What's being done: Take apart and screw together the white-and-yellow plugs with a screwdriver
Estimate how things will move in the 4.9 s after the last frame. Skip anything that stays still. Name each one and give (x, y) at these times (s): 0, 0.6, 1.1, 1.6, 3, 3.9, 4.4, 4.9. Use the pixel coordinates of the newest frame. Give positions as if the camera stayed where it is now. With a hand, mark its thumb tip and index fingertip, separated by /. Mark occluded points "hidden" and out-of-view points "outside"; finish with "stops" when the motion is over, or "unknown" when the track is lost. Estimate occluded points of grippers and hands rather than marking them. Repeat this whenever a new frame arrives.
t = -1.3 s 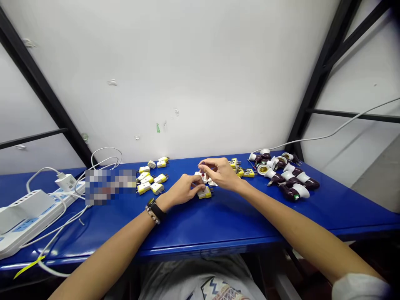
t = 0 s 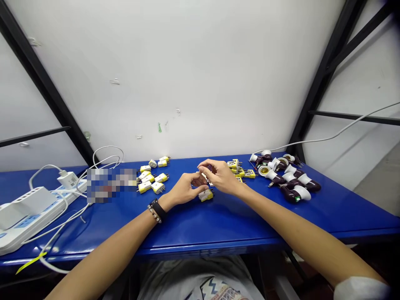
white-and-yellow plug: (206, 195) (204, 195) (203, 194) (203, 194) (203, 182) (202, 180) (224, 162) (233, 167)
white plug cover: (204, 194) (202, 194) (202, 193) (202, 193) (201, 177) (199, 174) (199, 174) hidden
left hand: (209, 186)/(207, 187) (209, 185)/(205, 189) (204, 186)/(206, 184) (188, 182)/(187, 181) (203, 177)/(201, 175) (201, 174)/(200, 172) (200, 179)/(204, 170) (212, 196)/(219, 184)
right hand: (200, 168)/(197, 168) (199, 169)/(193, 166) (205, 157)/(204, 160) (205, 164)/(207, 171) (199, 180)/(202, 181) (201, 180)/(199, 178) (220, 163)/(224, 158) (229, 164)/(238, 163)

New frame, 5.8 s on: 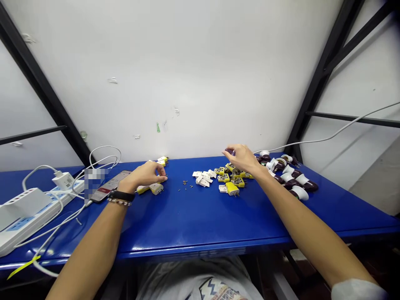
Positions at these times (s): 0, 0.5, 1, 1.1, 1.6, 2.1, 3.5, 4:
white-and-yellow plug: (156, 188) (155, 190) (199, 197) (201, 196) stops
white plug cover: hidden (153, 189) (198, 197) (200, 196) stops
left hand: (167, 179)/(163, 179) (149, 195)/(156, 188) (200, 202)/(198, 197) (201, 201)/(199, 196) (202, 195)/(203, 189) (204, 188)/(203, 192) (207, 182)/(203, 185) (209, 185)/(205, 183)
right hand: (223, 151)/(224, 155) (220, 145)/(222, 153) (203, 160)/(205, 168) (201, 164)/(203, 171) (197, 172)/(198, 178) (198, 169)/(197, 174) (196, 169)/(194, 168) (198, 168)/(195, 170)

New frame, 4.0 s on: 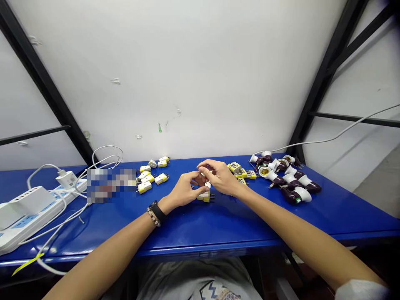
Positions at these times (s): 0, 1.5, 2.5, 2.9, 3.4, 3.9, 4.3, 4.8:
white-and-yellow plug: (204, 196) (201, 195) (210, 202) (229, 163) (231, 169) hidden hidden hidden
white-and-yellow plug: (161, 178) (161, 178) (161, 178) (161, 178) (164, 177) (175, 177) (199, 198) (200, 198)
white plug cover: (202, 195) (200, 193) (197, 176) hidden hidden hidden hidden hidden
white plug cover: hidden hidden hidden hidden hidden (174, 175) (198, 197) (200, 197)
left hand: (210, 186)/(207, 184) (202, 199)/(202, 193) (196, 173)/(196, 174) (201, 177)/(204, 174) (167, 180)/(164, 176) (178, 181)/(181, 174) (202, 204)/(207, 192) (202, 203)/(206, 193)
right hand: (200, 168)/(196, 170) (201, 172)/(200, 174) (215, 210)/(218, 198) (227, 171)/(230, 167) (230, 177)/(231, 165) (219, 151)/(222, 158) (201, 164)/(204, 166) (200, 171)/(198, 171)

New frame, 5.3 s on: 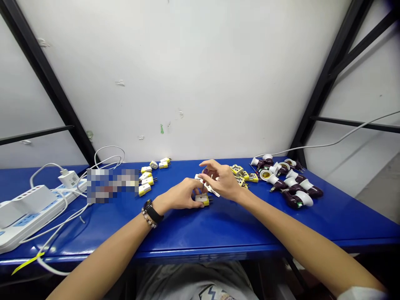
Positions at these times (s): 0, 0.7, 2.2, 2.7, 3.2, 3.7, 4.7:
small screwdriver: (204, 182) (202, 181) (202, 179) (203, 180) (205, 180) (212, 167) hidden
white plug cover: (201, 199) (201, 199) (201, 198) (201, 199) (201, 195) (201, 196) (208, 178)
left hand: (204, 206)/(205, 196) (202, 191)/(204, 196) (208, 190)/(204, 191) (210, 191)/(204, 189) (207, 187)/(203, 188) (198, 184)/(198, 183) (189, 177)/(192, 175)
right hand: (198, 175)/(198, 170) (199, 174)/(193, 173) (197, 175)/(193, 170) (198, 174)/(193, 169) (202, 168)/(197, 167) (216, 152)/(213, 152) (207, 179)/(209, 174)

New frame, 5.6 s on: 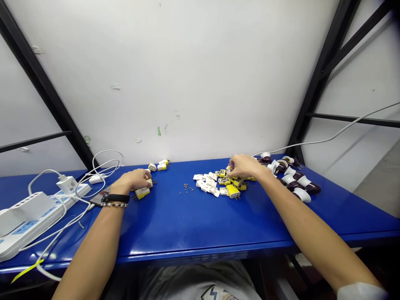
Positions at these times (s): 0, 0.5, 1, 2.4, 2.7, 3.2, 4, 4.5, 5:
small screwdriver: hidden hidden (215, 178) (198, 185) (198, 185) (199, 185) (197, 184) (197, 184) (204, 173)
white-and-yellow plug: (152, 182) (154, 182) (196, 202) stops
white plug cover: hidden (154, 181) (196, 202) stops
left hand: (151, 186)/(151, 180) (158, 187)/(158, 180) (205, 214)/(203, 200) (199, 198)/(201, 201) (201, 198)/(200, 200) (202, 195)/(199, 197) (202, 194)/(197, 195) (204, 195)/(195, 194) (198, 189)/(197, 191)
right hand: (230, 175)/(234, 171) (220, 155)/(223, 164) (207, 158)/(206, 169) (195, 177)/(190, 182) (195, 176)/(195, 183) (195, 176)/(192, 177) (192, 180)/(187, 167) (194, 178)/(188, 170) (207, 157)/(204, 155)

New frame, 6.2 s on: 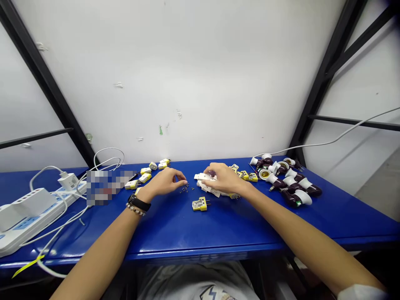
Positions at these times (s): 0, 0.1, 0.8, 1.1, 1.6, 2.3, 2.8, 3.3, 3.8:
small screwdriver: hidden hidden hidden hidden hidden (209, 176) (206, 181) (203, 184) (203, 183)
white-and-yellow plug: (199, 204) (199, 204) (204, 193) (231, 169) hidden hidden hidden hidden hidden
white-and-yellow plug: (142, 192) (142, 192) (142, 192) (142, 192) (152, 196) (192, 216) (203, 203) (203, 201) (203, 200)
left hand: (187, 182)/(186, 183) (185, 181)/(184, 182) (149, 188)/(147, 184) (151, 194)/(152, 188) (158, 198)/(152, 192) (191, 215)/(198, 204) (204, 212)/(198, 203) (205, 201)/(203, 196) (204, 194)/(202, 198)
right hand: (203, 182)/(205, 177) (208, 179)/(209, 175) (202, 197)/(202, 193) (230, 169)/(232, 166) (221, 156)/(220, 158) (208, 159)/(209, 168) (202, 166)/(205, 173) (198, 173)/(200, 180) (200, 174)/(194, 177)

